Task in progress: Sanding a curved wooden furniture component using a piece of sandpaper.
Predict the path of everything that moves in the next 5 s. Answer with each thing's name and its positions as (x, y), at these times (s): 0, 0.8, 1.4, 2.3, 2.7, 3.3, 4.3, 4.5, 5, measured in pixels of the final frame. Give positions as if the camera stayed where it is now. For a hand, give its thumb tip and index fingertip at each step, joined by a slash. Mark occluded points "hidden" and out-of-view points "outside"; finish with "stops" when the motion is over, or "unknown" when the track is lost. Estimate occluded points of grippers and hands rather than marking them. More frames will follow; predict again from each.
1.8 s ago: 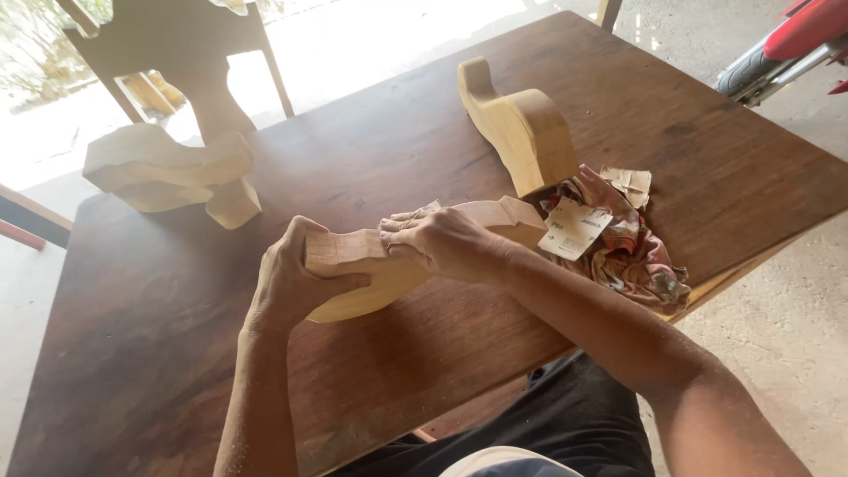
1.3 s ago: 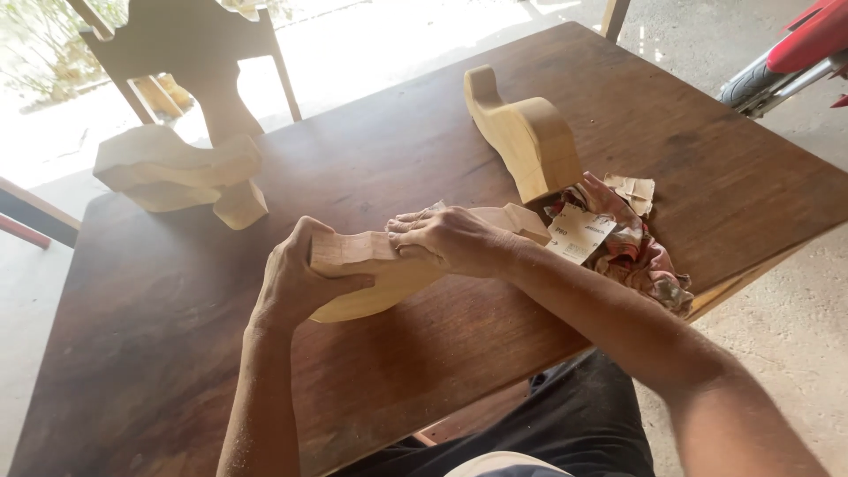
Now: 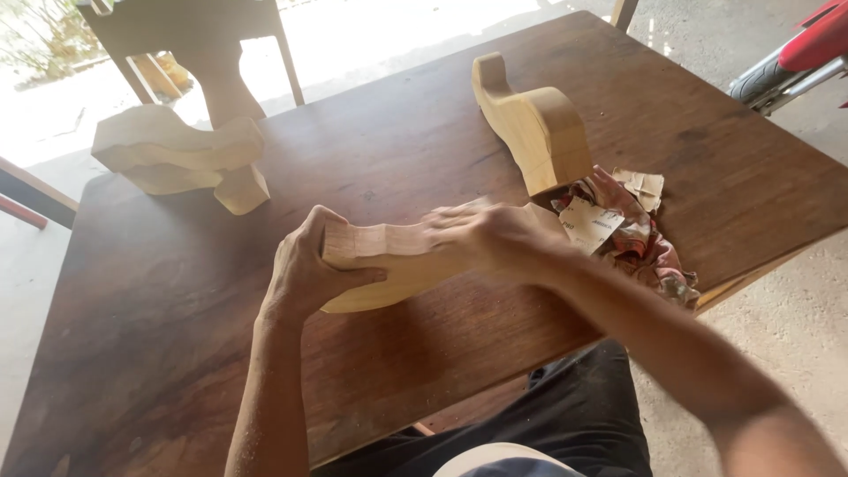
curved pale wooden furniture leg: (424, 264) (445, 273) (423, 271) (444, 282) (417, 280) (409, 299) (412, 299) (409, 291) (412, 287)
small folded piece of sandpaper: (457, 212) (501, 180) (434, 257) (450, 244) (474, 206) (447, 256) (468, 239) (428, 309) (408, 313)
left hand: (383, 276)/(343, 233) (464, 342)/(456, 314) (466, 365)/(430, 307) (445, 320)/(393, 263) (439, 370)/(348, 309) (431, 382)/(343, 292) stops
right hand: (444, 252)/(430, 238) (484, 188)/(482, 180) (437, 270)/(433, 265) (444, 261)/(437, 252) (460, 213)/(460, 206) (445, 259)/(437, 249) (471, 246)/(468, 243) (438, 326)/(428, 311) (416, 339)/(398, 321)

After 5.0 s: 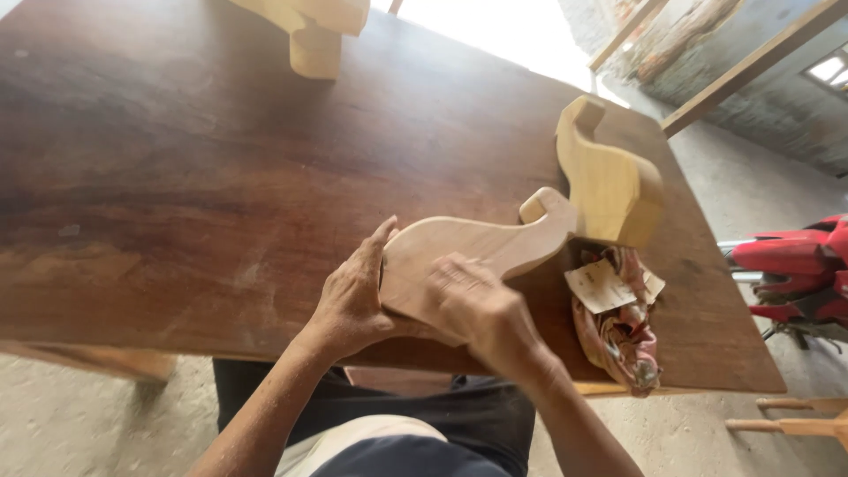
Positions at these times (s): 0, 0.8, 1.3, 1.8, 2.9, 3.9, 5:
curved pale wooden furniture leg: (470, 252) (476, 248) (483, 252) (485, 253) (492, 254) (485, 251) (438, 273)
small folded piece of sandpaper: (450, 272) (415, 247) (424, 240) (422, 248) (465, 281) (550, 323) (524, 329)
left hand: (432, 342)/(393, 216) (428, 331)/(374, 210) (431, 334)/(375, 210) (429, 331)/(363, 211) (423, 339)/(417, 229) (418, 167)/(417, 165) (386, 153)/(365, 167)
right hand: (444, 299)/(437, 273) (400, 290)/(388, 248) (400, 260)/(392, 235) (397, 268)/(389, 245) (476, 283)/(468, 271) (536, 344)/(525, 318) (524, 349)/(511, 322)

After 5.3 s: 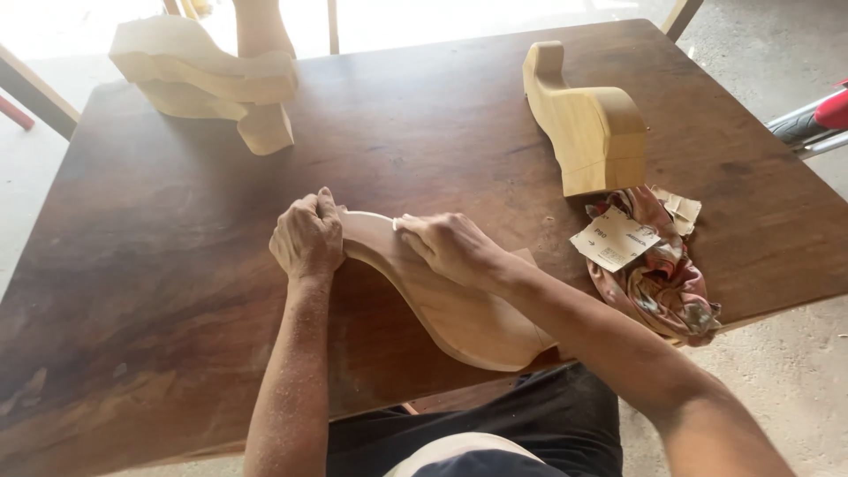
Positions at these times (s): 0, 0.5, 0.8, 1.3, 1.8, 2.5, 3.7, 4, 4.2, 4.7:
small folded piece of sandpaper: (403, 227) (372, 213) (359, 215) (359, 207) (352, 231) (340, 202) (402, 238) (359, 215) (392, 234) (397, 233)
left hand: (324, 188)/(326, 211) (286, 198)/(299, 196) (286, 197)/(286, 196) (286, 204)/(283, 202) (289, 206)/(278, 197) (291, 207)/(282, 196) (300, 209)/(288, 198) (299, 203)/(287, 194) (300, 206)/(290, 194) (292, 205)/(283, 195)
right hand: (410, 241)/(400, 233) (376, 215)/(367, 206) (371, 219)/(375, 221) (344, 212)/(340, 214) (359, 233)/(341, 215) (338, 209)/(356, 220) (393, 251)/(394, 236) (354, 225)/(348, 215) (387, 251)/(380, 234) (395, 253)/(391, 244)

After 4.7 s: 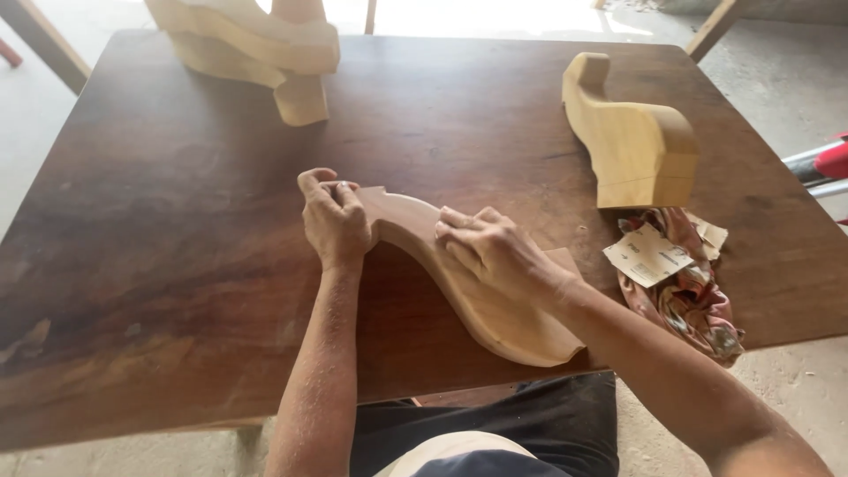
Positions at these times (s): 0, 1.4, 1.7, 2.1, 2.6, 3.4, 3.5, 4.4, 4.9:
curved pale wooden furniture leg: (461, 281) (457, 271) (454, 274) (454, 272) (456, 273) (465, 266) (461, 264) (461, 252) (462, 253)
small folded piece of sandpaper: (447, 227) (464, 239) (440, 222) (427, 201) (417, 191) (434, 199) (404, 191) (494, 250) (549, 296)
right hand: (443, 247)/(437, 237) (464, 257)/(453, 237) (438, 236)/(431, 223) (427, 209)/(420, 194) (414, 196)/(416, 207) (434, 210)/(426, 204) (403, 194)/(412, 208) (496, 269)/(488, 249) (549, 309)/(529, 285)

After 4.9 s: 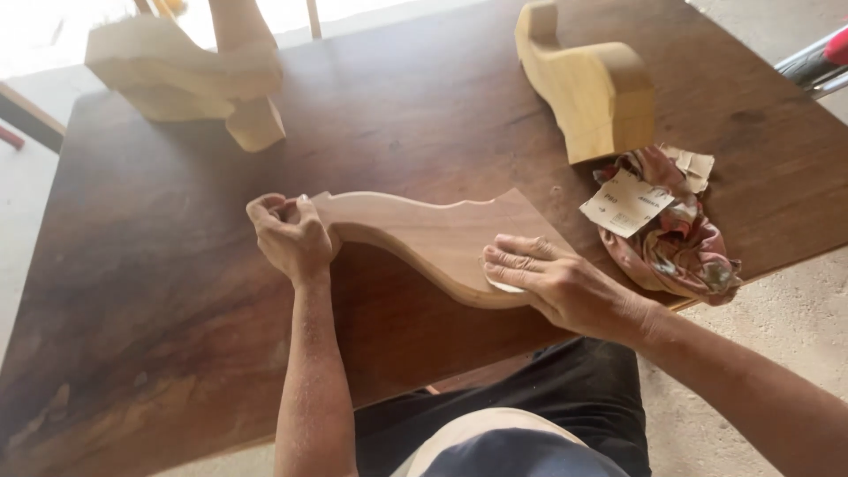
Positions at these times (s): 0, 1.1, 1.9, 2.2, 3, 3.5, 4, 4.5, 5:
curved pale wooden furniture leg: (427, 245) (426, 246) (408, 219) (417, 228) (428, 251) (426, 255) (431, 248) stops
small folded piece of sandpaper: (506, 274) (515, 306) (427, 236) (491, 264) (447, 248) (430, 232) (453, 214) (448, 205) (444, 205)
left hand: (298, 203)/(280, 201) (298, 208)/(279, 206) (442, 112)/(430, 105) (414, 149)/(402, 143) (303, 205)/(281, 203) stops
right hand: (509, 287)/(483, 267) (521, 312)/(490, 294) (406, 273)/(385, 253) (492, 276)/(471, 269) (453, 266)/(432, 253) (430, 255)/(418, 236) (458, 227)/(445, 214) (450, 217)/(437, 203) (452, 215)/(434, 203)

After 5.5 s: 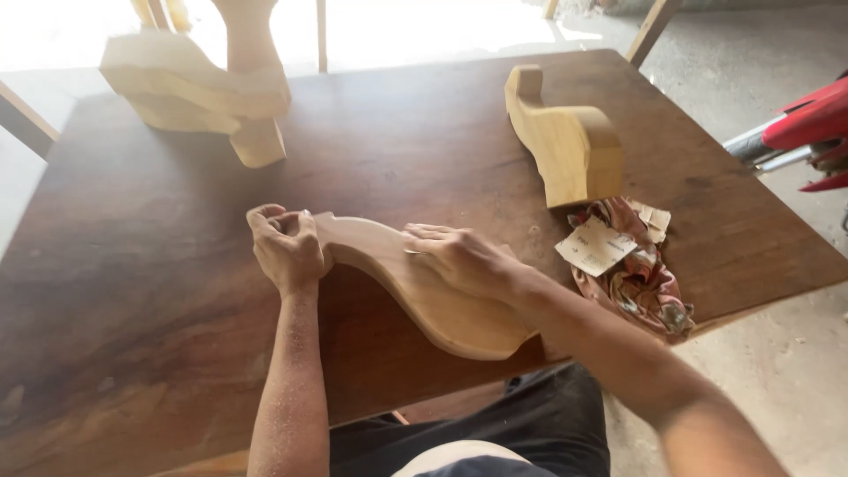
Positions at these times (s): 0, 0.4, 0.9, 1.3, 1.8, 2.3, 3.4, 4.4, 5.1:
curved pale wooden furniture leg: (421, 281) (413, 278) (418, 276) (412, 274) (410, 282) (411, 287) (411, 286) (420, 281) (427, 256)
small folded piece of sandpaper: (416, 244) (454, 275) (486, 303) (450, 287) (408, 276) (324, 233) (330, 231) (313, 241) (293, 217)
left hand: (301, 212)/(278, 206) (301, 216)/(281, 211) (302, 217)/(282, 211) (299, 213)/(278, 207) (265, 211)/(272, 209) (241, 209)/(269, 204) (250, 205)/(269, 205) (240, 214)/(257, 203) (248, 206)/(220, 209)
right hand: (421, 255)/(405, 238) (463, 284)/(438, 268) (494, 314)/(470, 295) (461, 297)/(435, 275) (413, 292)/(391, 275) (332, 243)/(312, 230) (336, 233)/(321, 223) (317, 236)/(303, 230) (294, 222)/(287, 218)

